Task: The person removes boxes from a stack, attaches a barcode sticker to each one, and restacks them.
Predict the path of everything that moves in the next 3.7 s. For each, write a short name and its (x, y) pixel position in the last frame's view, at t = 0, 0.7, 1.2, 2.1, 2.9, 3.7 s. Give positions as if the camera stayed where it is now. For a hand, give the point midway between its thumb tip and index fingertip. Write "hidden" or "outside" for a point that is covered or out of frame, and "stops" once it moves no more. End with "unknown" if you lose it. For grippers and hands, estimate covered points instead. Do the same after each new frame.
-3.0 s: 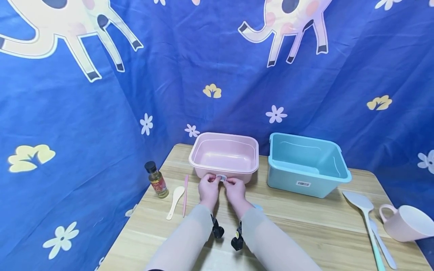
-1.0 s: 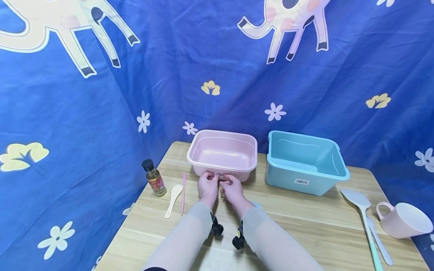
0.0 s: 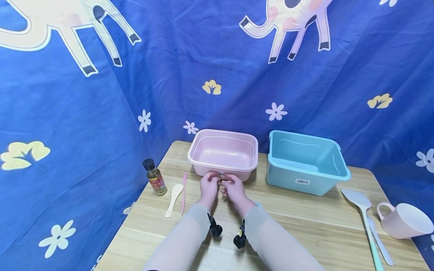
pink plastic tub: (223, 154) (223, 154) (223, 154) (223, 154) (221, 156) (245, 126)
white barcode sticker: (222, 175) (222, 174) (222, 175) (222, 174) (220, 176) (245, 147)
left hand: (207, 177) (208, 177) (208, 179) (185, 172) (175, 157) (193, 124)
right hand: (212, 178) (212, 179) (212, 181) (237, 179) (240, 167) (275, 132)

